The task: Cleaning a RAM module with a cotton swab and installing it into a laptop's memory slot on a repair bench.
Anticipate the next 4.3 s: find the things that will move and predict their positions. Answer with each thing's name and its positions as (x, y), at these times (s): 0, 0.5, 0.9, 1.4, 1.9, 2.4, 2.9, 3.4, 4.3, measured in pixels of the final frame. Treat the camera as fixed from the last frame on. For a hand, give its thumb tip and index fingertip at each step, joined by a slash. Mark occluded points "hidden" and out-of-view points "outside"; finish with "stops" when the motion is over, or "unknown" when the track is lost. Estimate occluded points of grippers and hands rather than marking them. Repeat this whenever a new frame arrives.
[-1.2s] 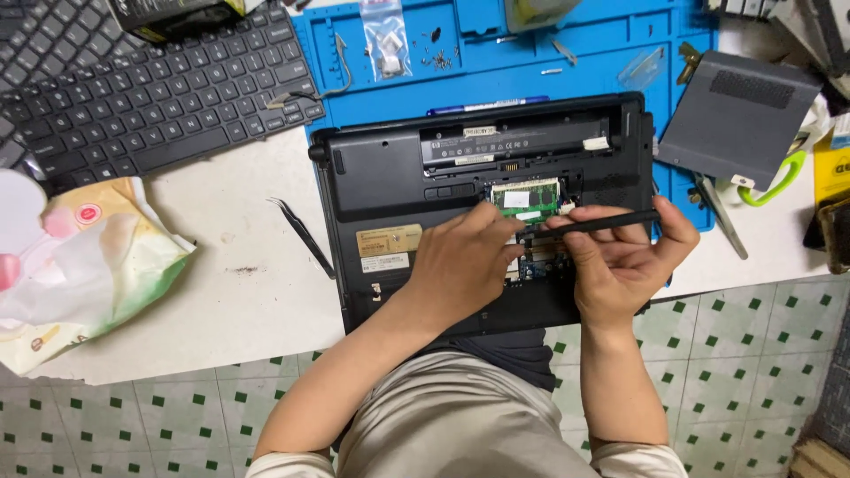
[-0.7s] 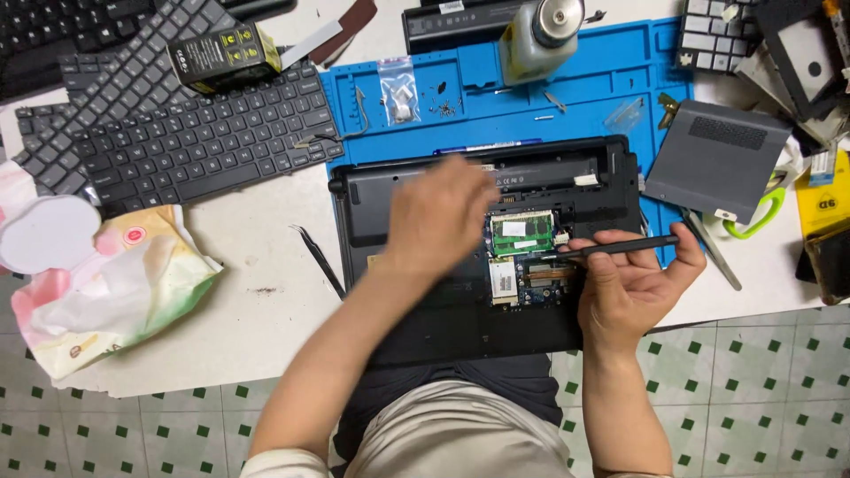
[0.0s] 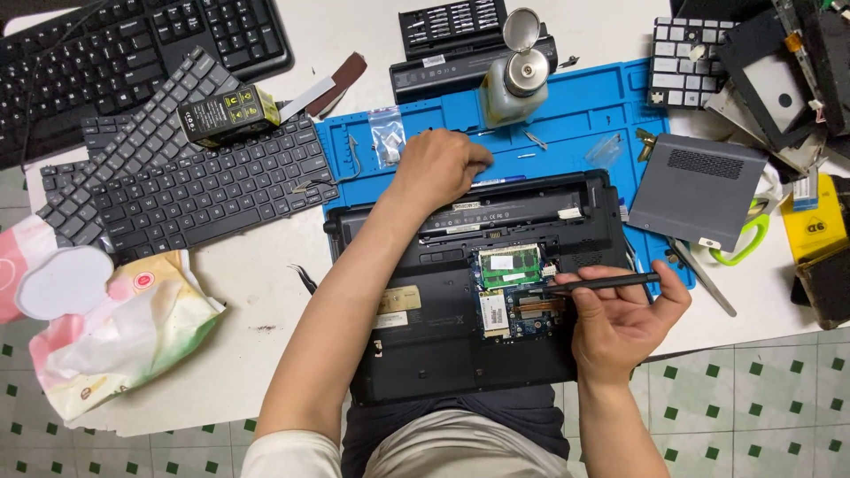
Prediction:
black precision screwdriver: (598, 283) (599, 283) (569, 298) (524, 305) (520, 299) (509, 299) (504, 299) stops
left hand: (478, 164)/(487, 162) (476, 165)/(488, 155) (406, 276)/(412, 273) (389, 306)/(393, 297) stops
right hand: (578, 288)/(663, 265) (580, 287)/(665, 266) (552, 298)/(615, 296) (507, 306)/(558, 300) (503, 298)/(550, 292) (492, 303)/(535, 295) (492, 301)/(521, 295) (489, 298)/(510, 293) (488, 294)/(515, 288)

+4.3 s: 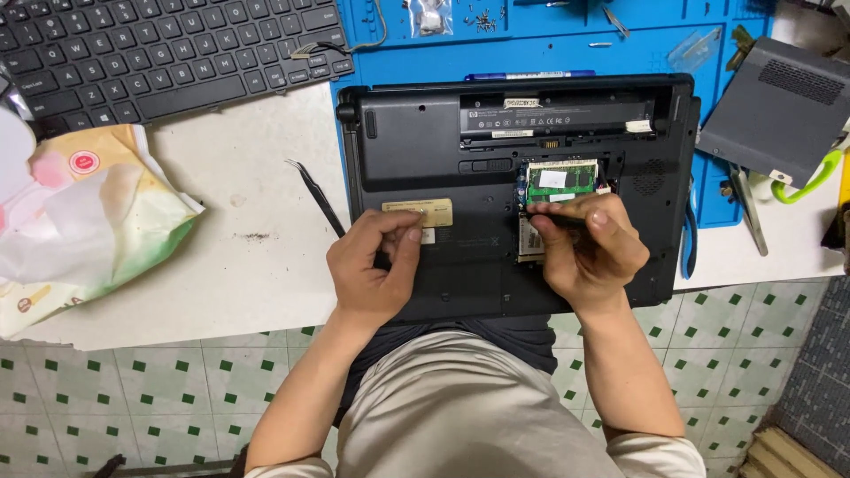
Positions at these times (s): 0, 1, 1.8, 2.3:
right hand: (536, 218)/(590, 213) (543, 226)/(604, 225) (531, 223)/(592, 206) (543, 228)/(587, 226)

